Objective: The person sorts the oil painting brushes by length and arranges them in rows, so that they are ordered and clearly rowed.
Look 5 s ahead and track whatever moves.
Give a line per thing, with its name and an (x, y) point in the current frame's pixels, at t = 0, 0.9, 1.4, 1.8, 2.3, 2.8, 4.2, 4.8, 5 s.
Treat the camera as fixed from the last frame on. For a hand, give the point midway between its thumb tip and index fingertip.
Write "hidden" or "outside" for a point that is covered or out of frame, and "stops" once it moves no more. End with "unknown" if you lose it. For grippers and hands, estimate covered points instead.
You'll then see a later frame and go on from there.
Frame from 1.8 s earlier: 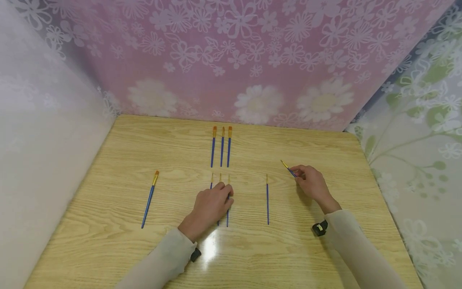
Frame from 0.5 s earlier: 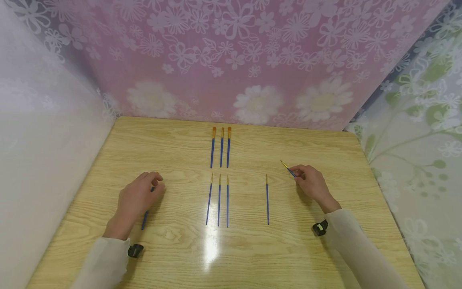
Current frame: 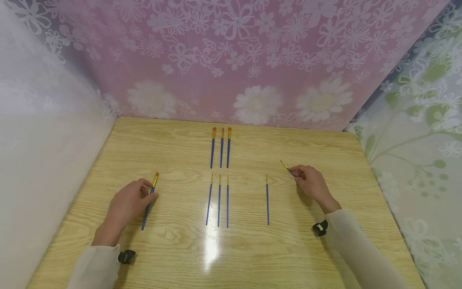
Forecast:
blue paintbrush with broad orange tip: (150, 201) (154, 195) (159, 190) (165, 186) (183, 174) (206, 165) (236, 149) stops
left hand: (161, 191) (162, 198) (164, 193) (172, 188) (189, 175) (217, 163) (245, 146) (237, 146) (230, 151)

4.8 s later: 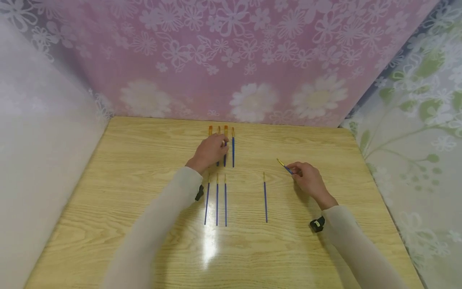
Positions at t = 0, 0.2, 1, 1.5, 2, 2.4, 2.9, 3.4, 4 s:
thin blue paintbrush: (294, 174) (294, 174) (293, 172) (279, 174) (255, 190) (240, 199) (233, 199) stops
left hand: (233, 144) (226, 150) (208, 187) (212, 195) (213, 196) stops
right hand: (294, 170) (294, 170) (294, 169) (281, 169) (257, 183) (240, 192) (234, 193) (233, 194) (249, 188)

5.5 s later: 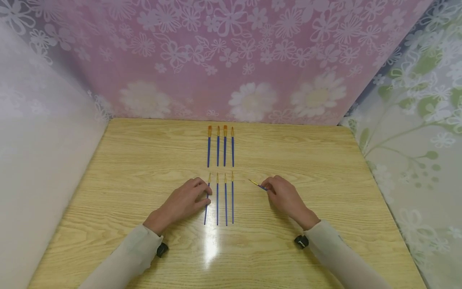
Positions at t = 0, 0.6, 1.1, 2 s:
thin blue paintbrush: (268, 191) (267, 189) (255, 198) (239, 198)
right hand: (270, 188) (270, 186) (255, 187) (241, 191)

